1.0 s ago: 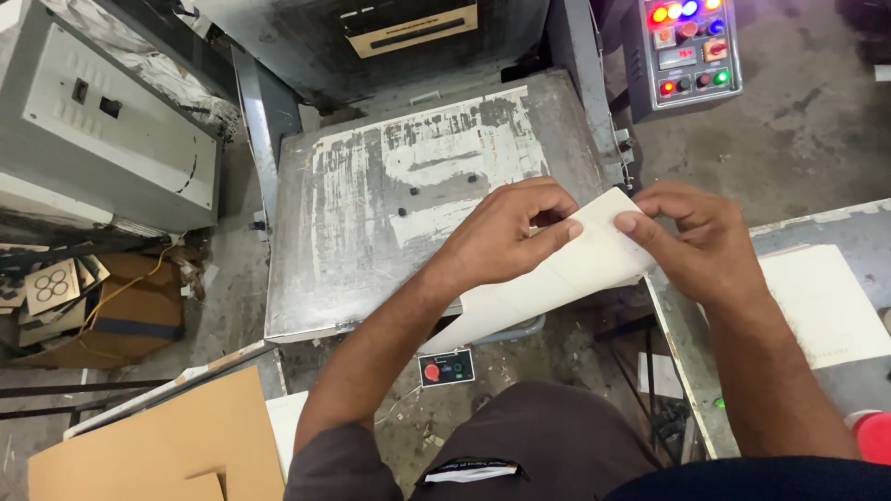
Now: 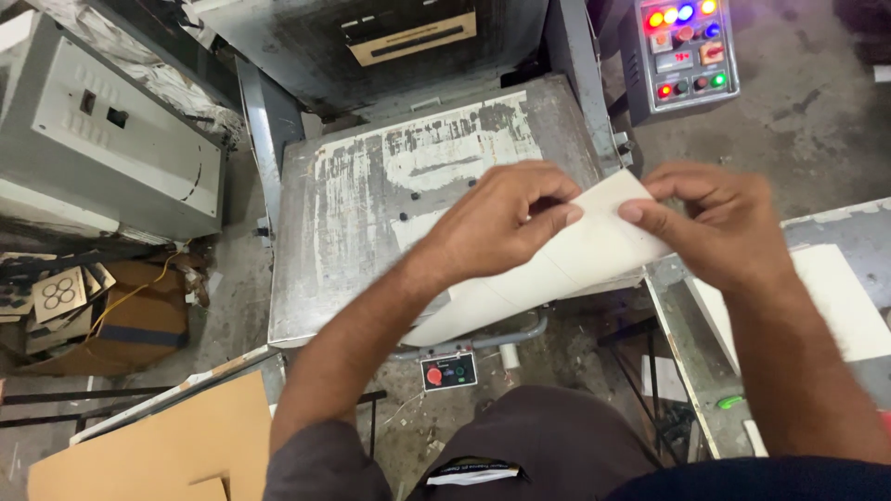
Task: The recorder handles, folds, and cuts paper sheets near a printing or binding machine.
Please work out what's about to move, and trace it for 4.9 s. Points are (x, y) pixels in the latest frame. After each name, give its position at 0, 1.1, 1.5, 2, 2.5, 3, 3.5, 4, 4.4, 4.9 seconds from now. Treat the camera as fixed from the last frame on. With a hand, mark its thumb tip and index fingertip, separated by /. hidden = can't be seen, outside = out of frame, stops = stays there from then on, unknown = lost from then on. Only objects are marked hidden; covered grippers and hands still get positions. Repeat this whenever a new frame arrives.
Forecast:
white paper sheet: (546, 267) (518, 288) (482, 319) (396, 270) (343, 337) (392, 385) (405, 473) outside outside outside
left hand: (577, 215)/(575, 215) (526, 271)/(542, 244) (464, 324)/(465, 311) (462, 293)/(453, 272) (410, 311)/(400, 299) (424, 390)/(405, 381) (433, 496)/(419, 489) outside outside outside
right hand: (633, 210)/(630, 203) (551, 263)/(548, 248) (508, 294)/(492, 274) (494, 251)/(490, 240) (438, 280)/(399, 297) (449, 298)/(429, 298) (503, 268)/(489, 250) (516, 277)/(492, 246) (522, 273)/(501, 238) (528, 276)/(511, 239)

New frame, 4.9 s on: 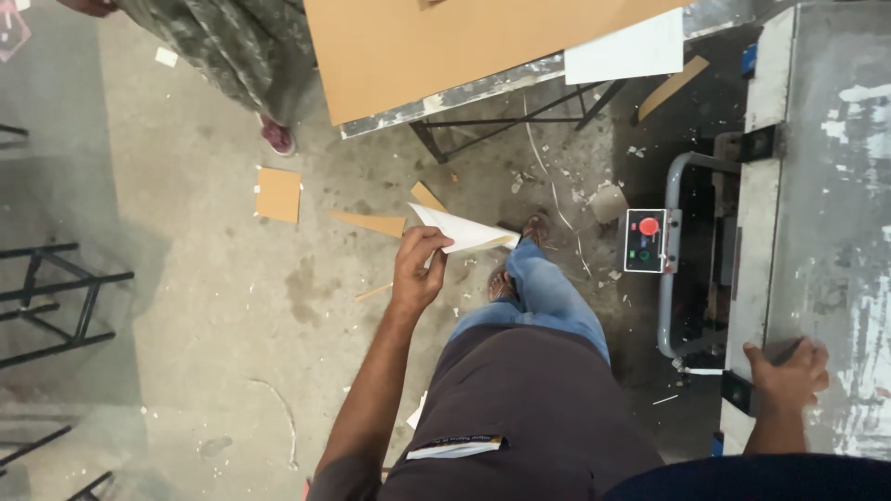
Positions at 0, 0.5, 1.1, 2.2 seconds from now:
white paper sheet: (461, 232) (475, 230) (531, 243) outside
left hand: (443, 251)/(448, 242) (456, 249)/(462, 240) (505, 262)/(518, 253) (862, 363)/outside
right hand: (743, 347)/(807, 339) (741, 345)/(800, 339) (731, 344)/(785, 333) (777, 426)/(797, 420)

